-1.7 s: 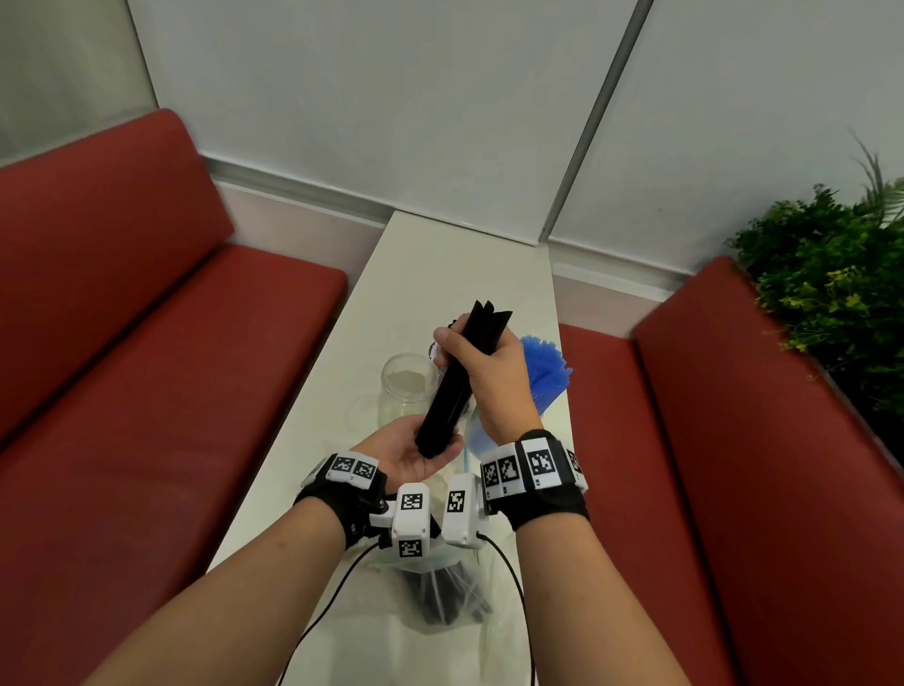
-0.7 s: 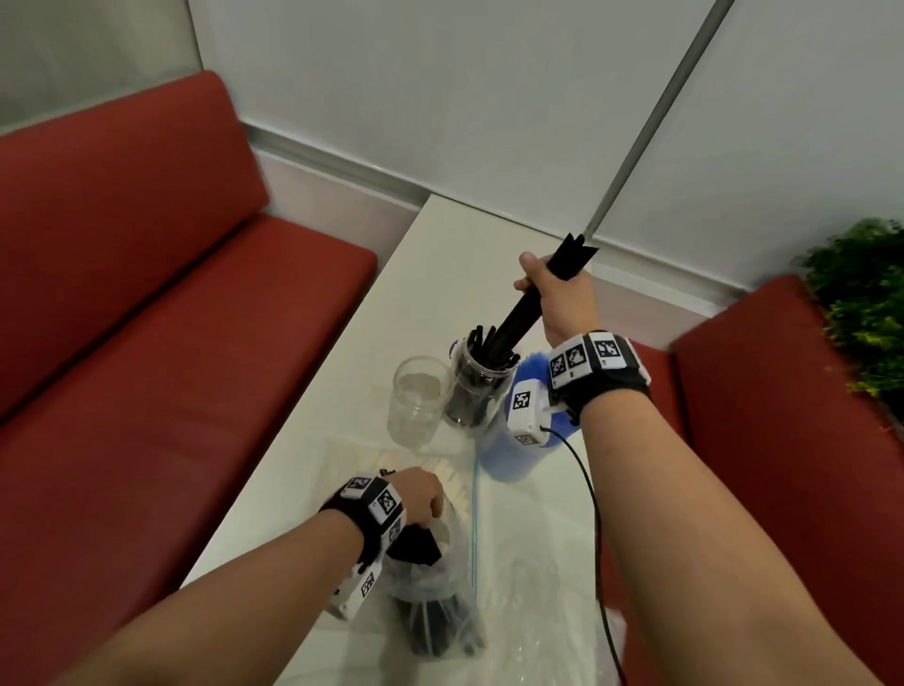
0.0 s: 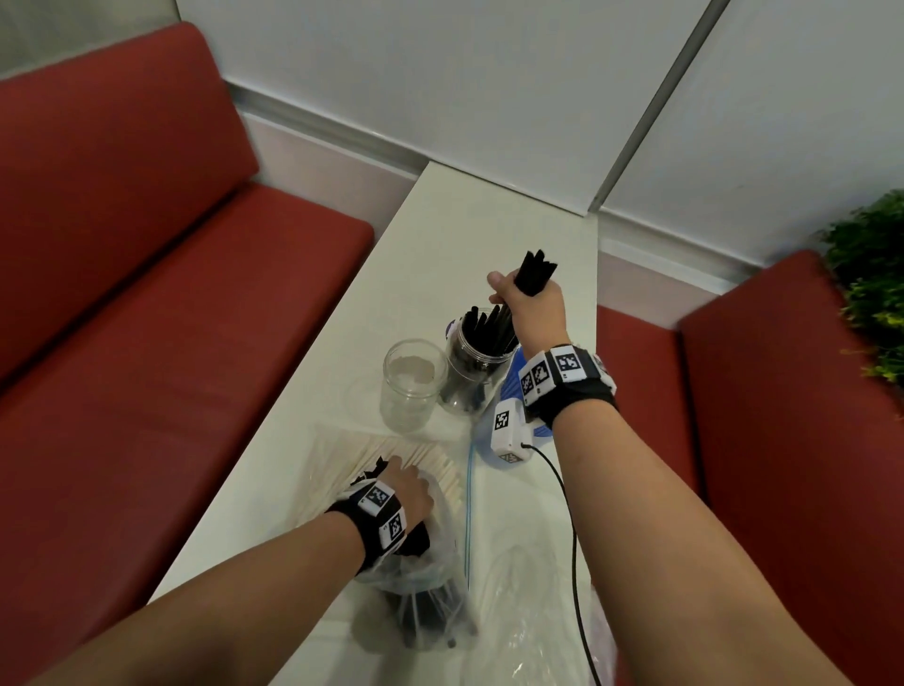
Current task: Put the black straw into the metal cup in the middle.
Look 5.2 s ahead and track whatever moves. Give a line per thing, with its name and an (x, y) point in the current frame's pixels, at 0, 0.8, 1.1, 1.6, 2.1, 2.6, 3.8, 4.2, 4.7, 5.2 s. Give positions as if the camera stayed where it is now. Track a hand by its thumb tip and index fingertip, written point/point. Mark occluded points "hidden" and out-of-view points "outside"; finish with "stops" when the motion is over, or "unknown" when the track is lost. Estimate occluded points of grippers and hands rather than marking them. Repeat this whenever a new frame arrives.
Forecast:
bunch of black straws: hidden hidden hidden (424, 504) (496, 362) (456, 398) (511, 299) hidden hidden hidden
clear zip bag for black straws: (422, 573) (424, 577) (416, 590) (412, 620) (412, 620) (412, 620) (417, 565) (414, 568) (417, 572) (408, 586)
left hand: (409, 528)/(410, 501) (405, 487)/(402, 486) (405, 492)/(403, 482) (500, 439)/(460, 451) (443, 408)/(458, 437) (427, 424)/(435, 447) (404, 479)/(405, 481) (399, 489)/(396, 489) (401, 490)/(396, 486) (404, 465)/(402, 453)
right hand: (491, 277)/(502, 289) (461, 393)/(440, 373) (417, 518)/(400, 487) (410, 469)/(413, 476) (463, 323)/(473, 353) (446, 341)/(456, 364) (515, 248)/(521, 239) (475, 301)/(500, 283) (427, 274)/(436, 250) (375, 496)/(388, 455)

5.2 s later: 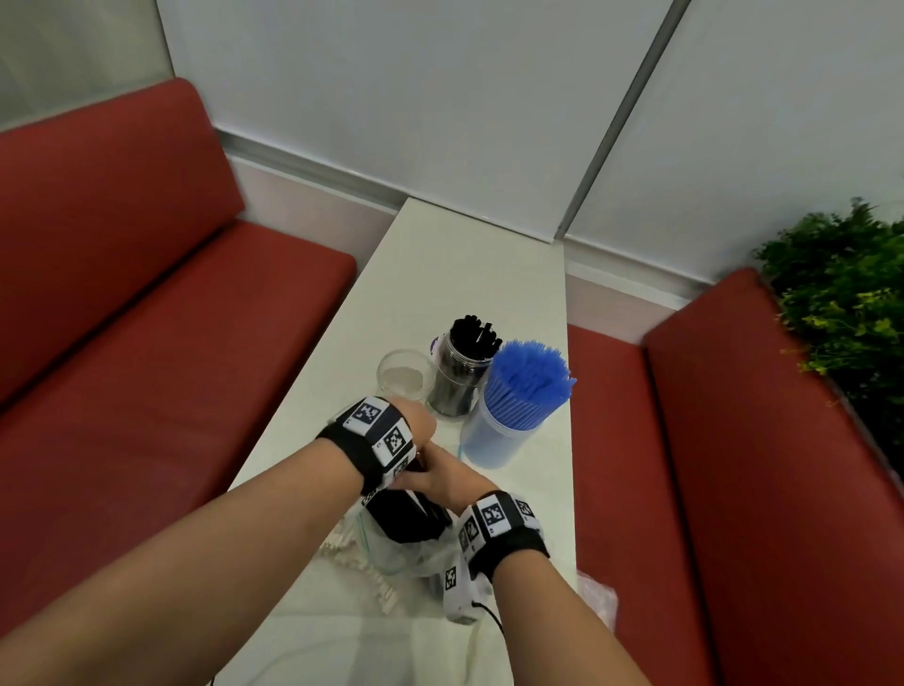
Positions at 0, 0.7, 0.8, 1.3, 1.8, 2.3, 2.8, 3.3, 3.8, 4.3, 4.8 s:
bunch of black straws: (414, 492) (443, 402) (460, 371) (445, 390) (510, 297) (489, 317) hidden hidden hidden hidden hidden
bunch of black straws: hidden hidden hidden hidden hidden hidden hidden hidden (417, 479) (453, 399) (476, 347)
clear zip bag for black straws: (412, 549) (424, 564) (424, 564) (424, 564) (427, 536) (432, 536) (426, 533) (413, 535) (412, 579) stops
left hand: (401, 454)/(399, 446) (427, 297)/(445, 325) (417, 331)/(431, 368) (418, 414)/(419, 430) (421, 461)/(425, 467) (409, 516)/(410, 499) (413, 503)/(397, 503) (410, 480)/(401, 475) (443, 431)/(425, 415) (419, 284)/(439, 302) (451, 378)/(456, 395)
right hand: (377, 481)/(385, 450) (413, 371)/(418, 392) (430, 331)/(437, 354) (429, 357)/(433, 370) (510, 285)/(510, 285) (473, 310)/(486, 317) (433, 343)/(470, 318) (421, 446)/(401, 423) (384, 460)/(392, 468) (418, 375)/(428, 381) (437, 334)/(446, 339)

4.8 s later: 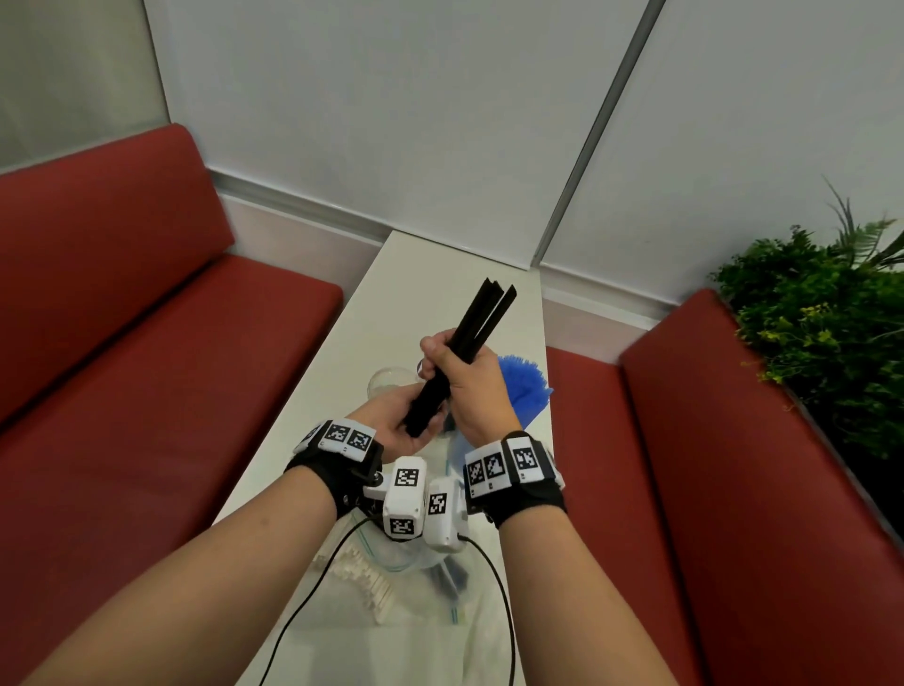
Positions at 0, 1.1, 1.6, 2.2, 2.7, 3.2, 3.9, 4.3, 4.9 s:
bunch of black straws: (459, 355) (489, 314) (476, 318) (476, 325) (457, 323) hidden hidden hidden hidden
bunch of black straws: hidden hidden hidden hidden hidden (414, 520) (417, 485) (433, 437) (441, 426)
clear zip bag for black straws: (424, 557) (427, 535) (428, 541) (428, 548) (423, 551) (419, 551) (414, 544) stops
left hand: (438, 386)/(442, 400) (416, 480)/(422, 486) (400, 533)/(400, 512) (401, 511)/(394, 504) (402, 528)/(397, 508) (390, 526)/(384, 510) (422, 465)/(406, 449) (477, 343)/(480, 366) (418, 450)/(418, 467)
right hand: (424, 343)/(432, 348) (485, 319)/(479, 312) (468, 325)/(460, 319) (461, 339)/(465, 332) (448, 327)/(467, 316) (417, 346)/(437, 322) (385, 484)/(391, 488) (395, 416)/(409, 428) (411, 407)/(422, 420)

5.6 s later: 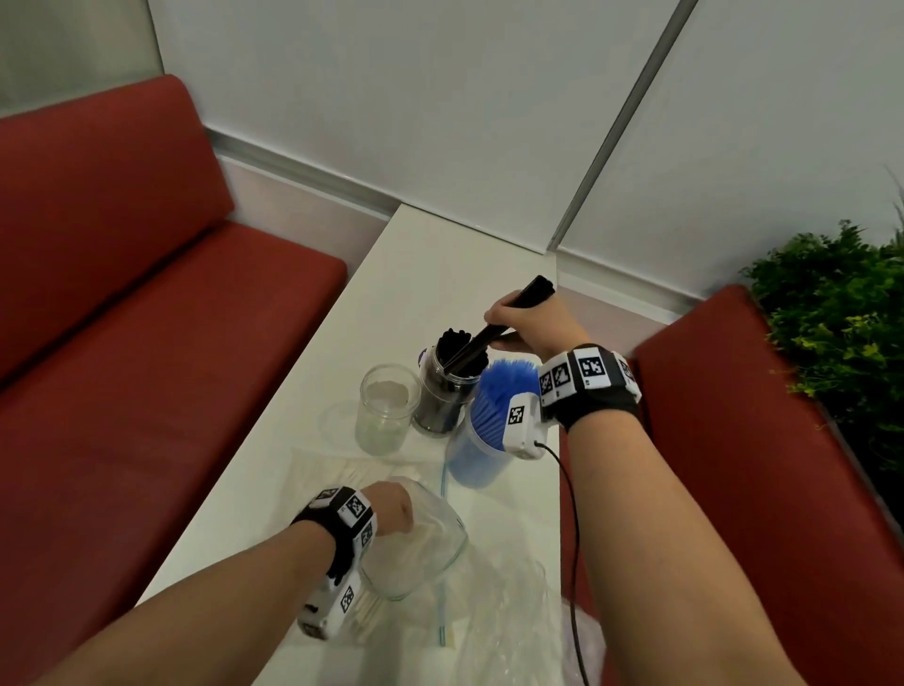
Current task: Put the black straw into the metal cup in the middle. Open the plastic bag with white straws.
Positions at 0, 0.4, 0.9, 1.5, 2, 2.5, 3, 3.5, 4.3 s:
clear zip bag for black straws: (418, 554) (420, 546) (419, 550) (402, 551) (413, 513) (415, 554) (438, 536) (485, 573) (501, 501)
left hand: (413, 514)/(412, 510) (403, 525)/(401, 519) (402, 536)/(396, 526) (412, 605)/(392, 566) (441, 456)/(431, 451) (406, 397)/(396, 415) (464, 382)/(441, 402) (418, 479)/(380, 472) (470, 386)/(459, 378)
right hand: (486, 321)/(492, 317) (497, 313)/(506, 311) (473, 292)/(483, 276) (410, 356)/(397, 345) (426, 497)/(438, 493) (480, 528)/(485, 534) (473, 502)/(486, 455) (586, 469)/(601, 487) (564, 463)/(541, 477)

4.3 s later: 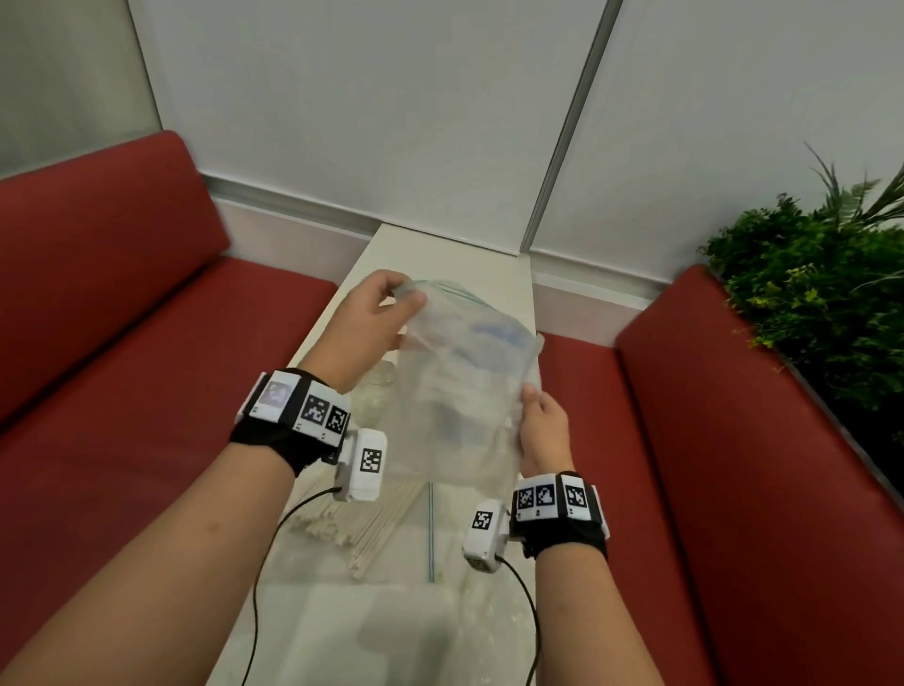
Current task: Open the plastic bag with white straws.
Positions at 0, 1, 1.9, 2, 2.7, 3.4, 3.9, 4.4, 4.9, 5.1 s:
clear zip bag for black straws: (459, 386) (465, 385) (452, 371) (463, 366) (468, 379) (462, 379) (481, 415) (461, 458) (550, 588) (536, 622)
left hand: (424, 293)/(418, 295) (395, 260)/(409, 272) (396, 243)/(388, 280) (387, 242)/(391, 282) (456, 346)/(448, 299) (418, 287)/(400, 298) (399, 366)/(413, 355) (485, 372)/(502, 389) (537, 559)/(570, 512) (496, 635)/(533, 588)
right hand: (527, 388)/(509, 402) (554, 367)/(551, 402) (552, 365)/(552, 382) (572, 348)/(542, 353) (507, 326)/(501, 327) (487, 372)/(476, 372) (535, 436)/(534, 420) (475, 471)/(476, 445) (541, 563)/(549, 565) (525, 618)/(556, 615)

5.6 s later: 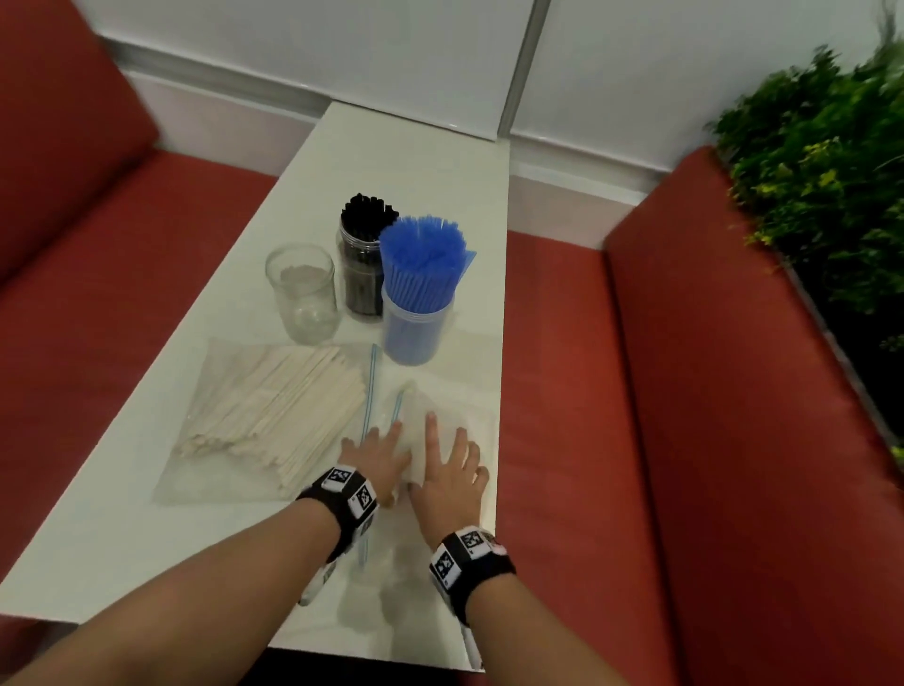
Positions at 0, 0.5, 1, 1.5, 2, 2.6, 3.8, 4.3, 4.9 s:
clear zip bag for black straws: (428, 481) (420, 496) (388, 519) (227, 517) stops
zip bag of white straws: (273, 417) (273, 417) (237, 422) (196, 409) (189, 421) (218, 387) (236, 397) (247, 371) (223, 391)
left hand: (392, 495)/(410, 443) (394, 457)/(392, 426) (307, 481)/(294, 464) (272, 409)/(266, 427) (246, 390)/(233, 407) (283, 333)/(272, 362) (269, 357)/(283, 362) (226, 345)/(231, 341) (237, 357)/(243, 381)
right hand: (412, 475)/(436, 415) (366, 512)/(408, 431) (391, 470)/(406, 464) (297, 413)/(293, 431) (272, 377)/(261, 385) (292, 322)/(289, 337) (298, 353)/(284, 361) (332, 359)/(337, 361) (297, 347)/(298, 357)

